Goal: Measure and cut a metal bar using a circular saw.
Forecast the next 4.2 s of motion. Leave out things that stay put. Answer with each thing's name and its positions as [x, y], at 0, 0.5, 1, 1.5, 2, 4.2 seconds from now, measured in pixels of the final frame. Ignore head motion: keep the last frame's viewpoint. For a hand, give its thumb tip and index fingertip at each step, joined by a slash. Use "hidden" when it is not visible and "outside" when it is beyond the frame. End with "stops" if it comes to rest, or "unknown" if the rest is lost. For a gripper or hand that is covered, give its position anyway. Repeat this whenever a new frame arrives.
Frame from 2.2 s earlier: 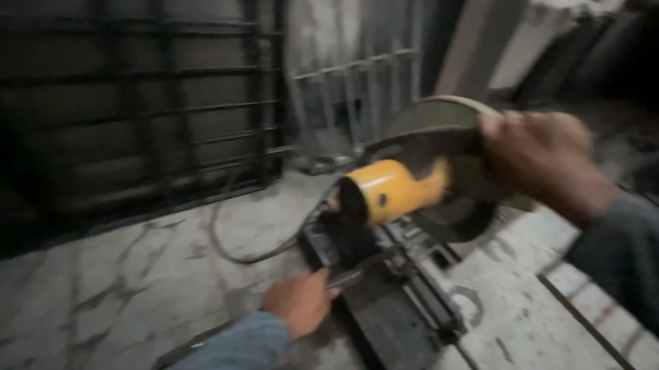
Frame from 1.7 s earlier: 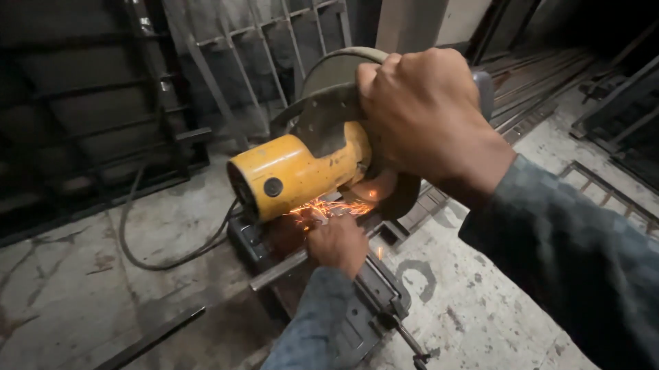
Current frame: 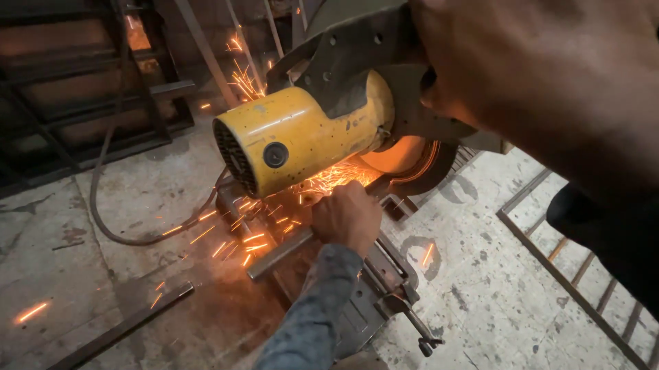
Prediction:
short square metal tube: [317, 228] [319, 229] [322, 226] [322, 225] [326, 226] [430, 287]
left hand: [375, 200]/[360, 202] [371, 199]/[361, 201] [373, 195]/[362, 196] [372, 194]/[363, 195] [374, 193]/[365, 197] [398, 242]/[419, 236]

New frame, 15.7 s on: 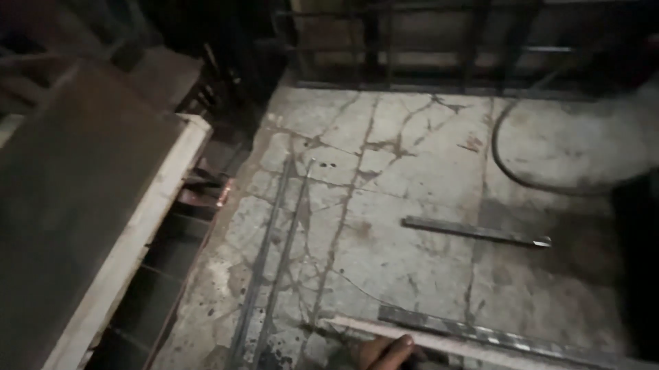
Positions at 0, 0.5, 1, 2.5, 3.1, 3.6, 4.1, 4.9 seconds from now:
tape measure: [463, 347] outside [552, 355] [577, 342] [599, 368] [547, 345] [557, 345] [553, 351]
small white chalk piece: hidden outside outside outside outside outside [590, 365] [618, 361]
left hand: [410, 344]/[417, 350] [456, 351]/[468, 361] [450, 329]/[457, 338] outside outside outside/[612, 363] outside outside

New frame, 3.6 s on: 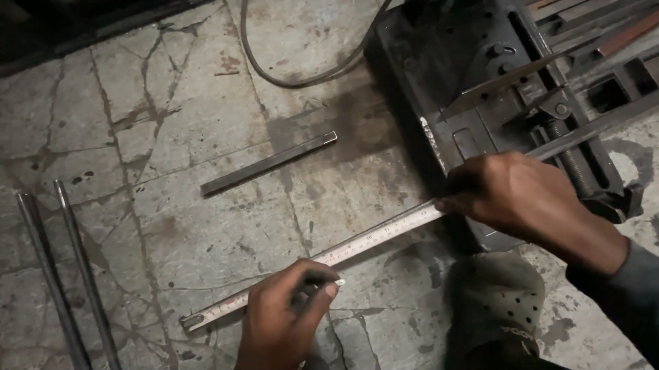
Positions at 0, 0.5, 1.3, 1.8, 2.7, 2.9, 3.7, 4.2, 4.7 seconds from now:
tape measure: [321, 262] [321, 263] [314, 276] [316, 275] [317, 273] [317, 273] [318, 276] stops
small white chalk piece: [339, 283] [357, 253] [375, 232] [377, 231] [375, 232] stops
left hand: [332, 287]/[334, 275] [357, 258]/[359, 243] [372, 235]/[375, 221] [376, 235]/[376, 224] [372, 234]/[377, 223] [374, 234]/[382, 223] [373, 236]/[386, 228] [382, 233]/[385, 222] [376, 237]/[382, 227]

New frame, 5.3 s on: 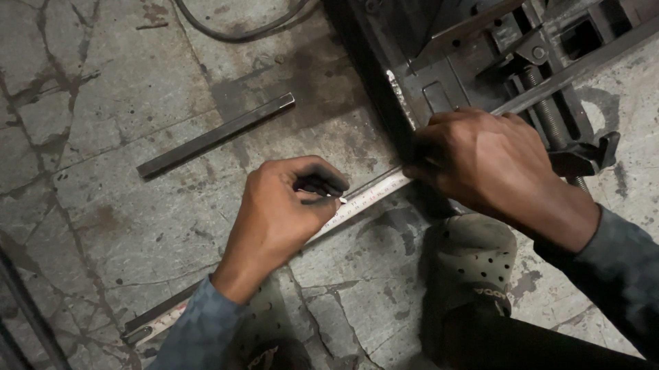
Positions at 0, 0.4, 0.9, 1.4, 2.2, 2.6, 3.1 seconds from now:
left hand: [335, 202]/[343, 190] [336, 204]/[344, 191] [320, 187]/[330, 169] [331, 208]/[342, 194] [331, 204]/[344, 193] [325, 196]/[340, 179] [310, 220]/[328, 206]

